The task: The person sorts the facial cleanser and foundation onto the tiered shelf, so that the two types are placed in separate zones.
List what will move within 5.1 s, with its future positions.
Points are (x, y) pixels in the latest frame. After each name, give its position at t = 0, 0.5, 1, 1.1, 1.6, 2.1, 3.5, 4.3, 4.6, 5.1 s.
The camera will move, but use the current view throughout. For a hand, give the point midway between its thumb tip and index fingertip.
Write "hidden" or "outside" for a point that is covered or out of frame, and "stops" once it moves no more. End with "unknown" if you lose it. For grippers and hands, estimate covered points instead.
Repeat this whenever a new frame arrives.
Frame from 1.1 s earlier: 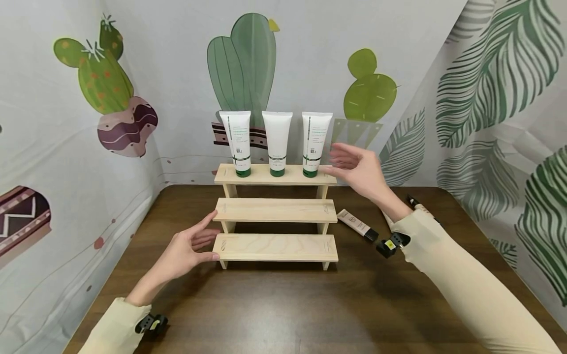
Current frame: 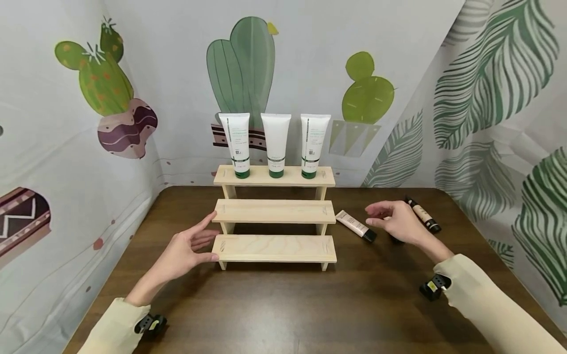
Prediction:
right hand: (368, 216) (366, 223) (362, 222) (361, 222) (359, 223) (360, 227) (364, 236) (363, 239) (365, 238) (371, 227)

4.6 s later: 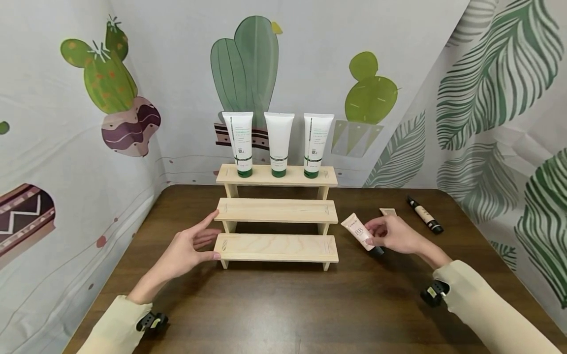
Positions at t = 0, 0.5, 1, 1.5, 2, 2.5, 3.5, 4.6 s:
beige BB cream tube with black cap: (362, 235) (368, 224) (358, 206) (332, 201) (302, 198) (269, 196) (244, 191) (241, 193)
right hand: (367, 238) (373, 228) (362, 209) (334, 203) (302, 202) (270, 198) (244, 196) (242, 196)

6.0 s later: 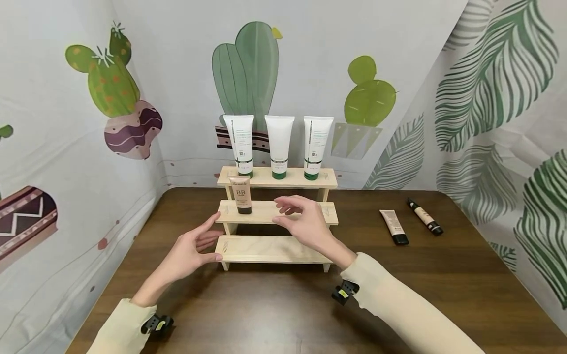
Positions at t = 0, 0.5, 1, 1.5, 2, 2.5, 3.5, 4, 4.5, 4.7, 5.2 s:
beige foundation tube with black cap: (394, 227) (394, 227) (394, 227) (394, 227) (394, 227) (393, 225) (389, 226) (382, 232) (377, 238) stops
right hand: (274, 210) (306, 220) (343, 221) (379, 229) (403, 225) (404, 224) (394, 227) (386, 234) (380, 239) stops

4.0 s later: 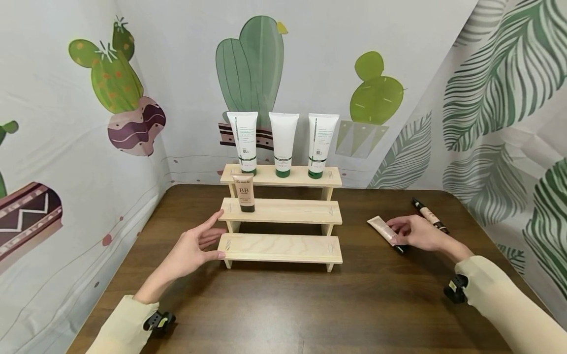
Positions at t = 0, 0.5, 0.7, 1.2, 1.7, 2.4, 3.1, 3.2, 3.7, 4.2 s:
beige foundation tube with black cap: (387, 233) (382, 239) (382, 239) (381, 239) (380, 241) (377, 242) (371, 241) (370, 241) (363, 243) (362, 240)
right hand: (390, 234) (385, 239) (386, 238) (385, 238) (383, 241) (379, 244) (373, 244) (372, 244) (365, 246) (365, 241)

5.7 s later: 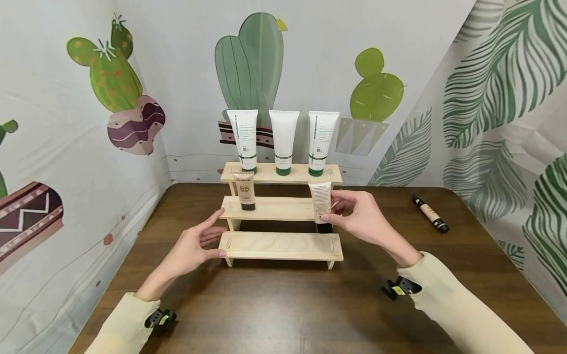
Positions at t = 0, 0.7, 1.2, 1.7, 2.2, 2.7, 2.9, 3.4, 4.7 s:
beige foundation tube with black cap: (322, 206) (292, 194) (284, 190) stops
right hand: (322, 208) (292, 196) (284, 194) (282, 192) (281, 193) (282, 194) (282, 195) (287, 194) (382, 215)

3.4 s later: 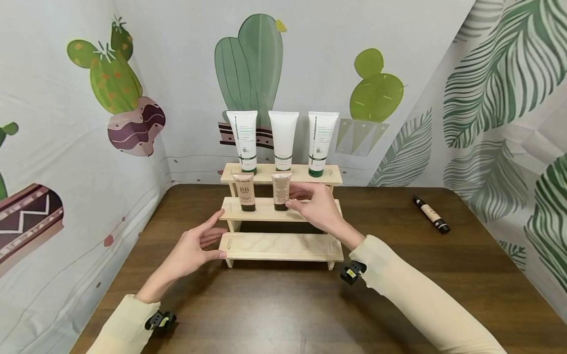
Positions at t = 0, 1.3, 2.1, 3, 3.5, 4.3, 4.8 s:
slim black and beige foundation tube: (431, 214) (431, 214) (431, 214) (426, 212) (419, 218) (413, 225) (412, 226)
right hand: (286, 194) (382, 215) (437, 223) (434, 216) (425, 221) (418, 228) (417, 230)

